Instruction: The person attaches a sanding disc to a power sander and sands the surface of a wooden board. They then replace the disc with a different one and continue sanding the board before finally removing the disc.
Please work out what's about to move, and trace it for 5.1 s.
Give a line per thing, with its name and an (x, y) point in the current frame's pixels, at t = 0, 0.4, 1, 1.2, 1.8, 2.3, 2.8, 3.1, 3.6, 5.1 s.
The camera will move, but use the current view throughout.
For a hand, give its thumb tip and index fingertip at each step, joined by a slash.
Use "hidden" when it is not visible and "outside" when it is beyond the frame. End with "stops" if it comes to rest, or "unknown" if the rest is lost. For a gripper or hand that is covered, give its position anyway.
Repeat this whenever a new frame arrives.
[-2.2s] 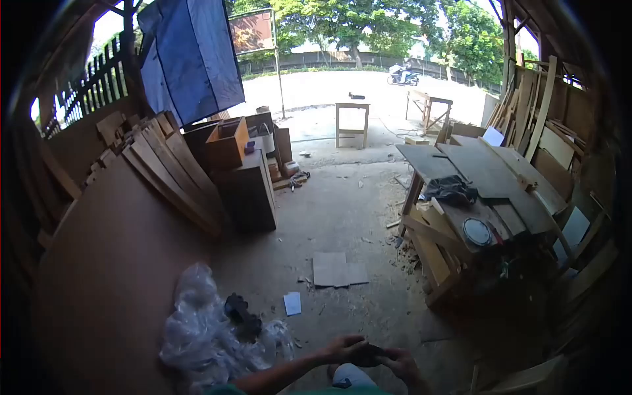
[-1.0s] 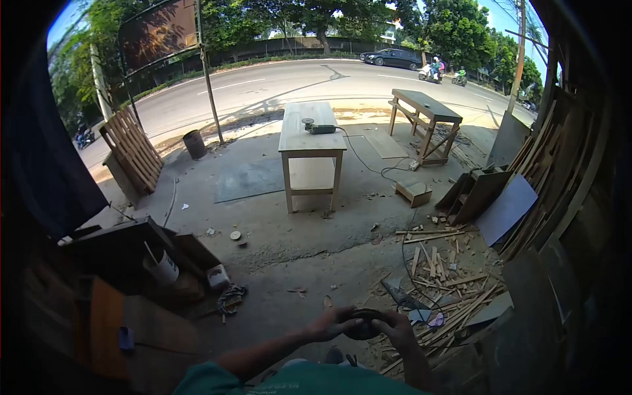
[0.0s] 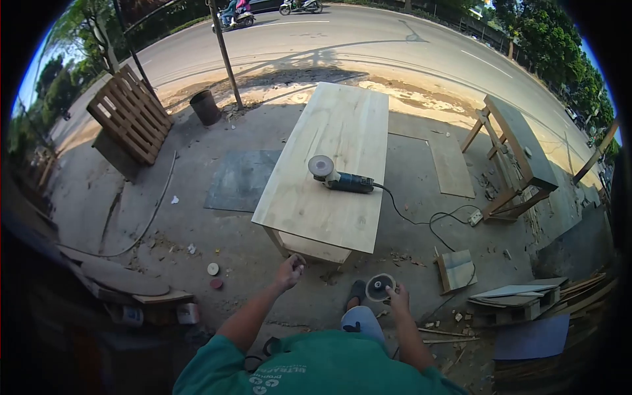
teal corded angle grinder: (348, 183) (348, 183) (337, 176) (348, 172) (344, 171) (344, 180) (340, 175) (342, 178) (347, 181) (347, 181)
black backing pad with red sandpaper: (380, 287) (341, 214) stops
left hand: (302, 268)/(303, 265) (297, 240)/(296, 237) (309, 225)/(306, 221) (318, 226)/(312, 223) (338, 230)/(329, 232) (335, 245)/(330, 247) (335, 241)/(330, 244) (337, 240)/(332, 242) (341, 239)/(336, 241) (336, 232)/(331, 233)
right hand: (388, 288)/(391, 283) (358, 205)/(364, 199) (332, 167)/(332, 163) (343, 193)/(337, 187) (346, 178)/(334, 169) (337, 172)/(335, 163) (352, 183)/(338, 172) (351, 178)/(339, 164) (338, 159)/(338, 157) (340, 161)/(339, 160)

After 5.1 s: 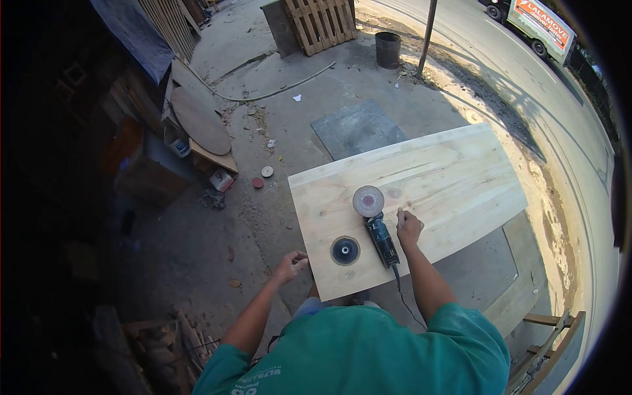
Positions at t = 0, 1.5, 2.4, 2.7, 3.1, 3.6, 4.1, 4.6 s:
worn gray sanding disc: (368, 200) (376, 191) (379, 191) (373, 190) (373, 197) (368, 203) (413, 210) (418, 223)
left hand: (308, 260)/(308, 256) (386, 214)/(367, 209) (387, 212)/(368, 206) (385, 215)/(370, 208) (384, 216)/(370, 209) (362, 235)/(355, 222) (339, 263)/(336, 245) (344, 262)/(345, 248)
right hand: (395, 216)/(398, 214) (360, 191)/(382, 182) (368, 201)/(377, 180) (362, 207)/(364, 202) (362, 202)/(366, 192) (378, 197)/(380, 184) (422, 215)/(430, 206) (411, 222)/(416, 213)

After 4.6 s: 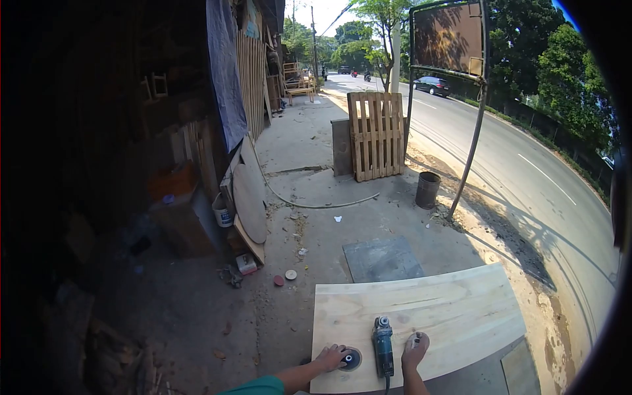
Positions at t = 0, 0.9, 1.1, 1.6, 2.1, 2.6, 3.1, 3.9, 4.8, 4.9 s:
teal corded angle grinder: (383, 347) (383, 347) (383, 347) (383, 347) (383, 347) (383, 347) (383, 347) (382, 349) (393, 358) (404, 361)
black backing pad with red sandpaper: (349, 358) (388, 308) (376, 316) (382, 316) (383, 318) (381, 318) (382, 318) (383, 319) (374, 331) (394, 330)
left hand: (345, 364)/(349, 353) (337, 375)/(339, 360) stops
right hand: (412, 340)/(419, 334) (391, 315)/(392, 307) (380, 325)/(378, 315) (382, 328)/(381, 316) (377, 321)/(381, 319) (377, 319)/(382, 315) (379, 315)/(390, 311) (383, 352)/(396, 351) (382, 362)/(384, 359) (394, 362)/(396, 359)

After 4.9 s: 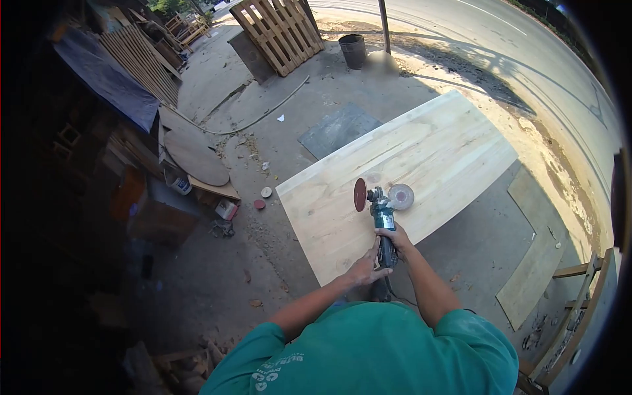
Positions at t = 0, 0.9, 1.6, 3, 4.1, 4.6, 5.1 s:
teal corded angle grinder: (383, 223) (462, 260) (369, 245) (380, 235) (410, 227) (366, 235) (422, 202)
black backing pad with red sandpaper: (360, 195) (463, 222) (344, 216) (351, 207) (393, 198) (350, 229) (408, 194)
worn gray sanding disc: (401, 197) (400, 197) (279, 236) (335, 209) (288, 290) hidden hidden
left hand: (390, 270)/(375, 235) (398, 201)/(394, 206) (270, 233)/(275, 232) (326, 200)/(335, 201) (275, 282)/(276, 284) (288, 302)/(281, 301) (282, 309)/(279, 309)
right hand: (378, 229)/(380, 224) (450, 264)/(456, 261) (368, 247)/(362, 255) (381, 246)/(376, 242) (407, 234)/(407, 229) (376, 253)/(381, 231) (421, 220)/(431, 204)

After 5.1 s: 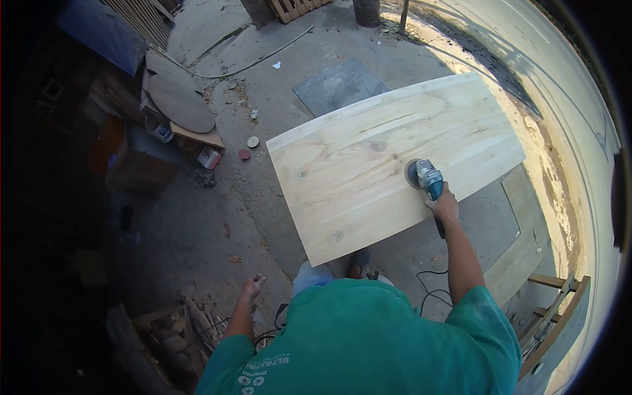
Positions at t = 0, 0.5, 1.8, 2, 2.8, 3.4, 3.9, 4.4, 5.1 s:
teal corded angle grinder: (433, 187) (333, 199) (307, 160) (330, 141) (342, 128) (301, 172) (312, 201) (329, 212) (352, 205)
black backing pad with red sandpaper: (417, 174) (318, 192) (289, 151) (315, 134) (323, 119) (282, 159) (291, 192) (306, 203) (332, 191)
left hand: (264, 277)/(260, 276) (292, 238)/(293, 243) (312, 151)/(317, 169) (334, 138)/(333, 156) (345, 119)/(345, 138) (303, 158)/(311, 173) (317, 192)/(323, 204) (335, 204)/(339, 216) (360, 199)/(360, 214)
right hand: (425, 204)/(439, 189) (346, 215)/(349, 195) (310, 171)/(323, 171) (331, 157)/(341, 163) (340, 136)/(350, 144) (304, 179)/(319, 176) (317, 212)/(331, 206) (337, 224)/(348, 217) (356, 221)/(367, 219)

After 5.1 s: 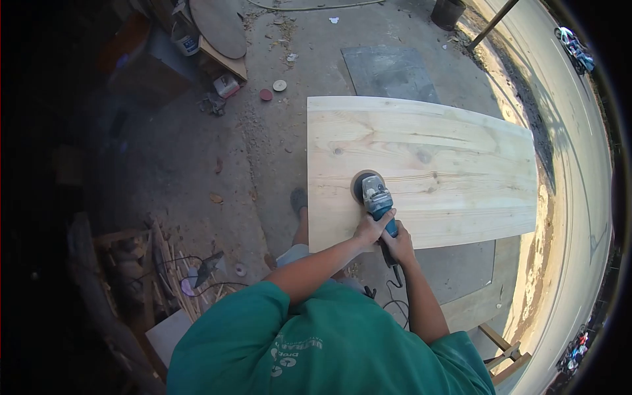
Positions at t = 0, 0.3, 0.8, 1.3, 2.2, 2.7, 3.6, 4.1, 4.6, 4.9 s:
teal corded angle grinder: (381, 210) (401, 213) (384, 220) (381, 229) (344, 214) (339, 203) (373, 226) (390, 240) (349, 255) (346, 223)
black backing pad with red sandpaper: (366, 187) (389, 190) (373, 198) (368, 207) (316, 209) (313, 206) (345, 223) (367, 229) (329, 241) (322, 215)
left hand: (395, 212)/(383, 222) (414, 220)/(400, 226) (398, 224)/(388, 227) (396, 233)/(386, 240) (353, 212)/(353, 218) (348, 198)/(352, 205) (383, 224)/(379, 226) (402, 239)/(399, 243) (362, 253)/(360, 255) (353, 222)/(355, 228)
right hand: (380, 229)/(389, 229) (395, 234)/(401, 236) (378, 243)/(392, 233) (378, 248)/(391, 241) (349, 236)/(358, 220) (349, 224)/(355, 207) (379, 245)/(386, 232) (397, 258)/(405, 245) (356, 273)/(369, 259) (346, 245)/(361, 232)

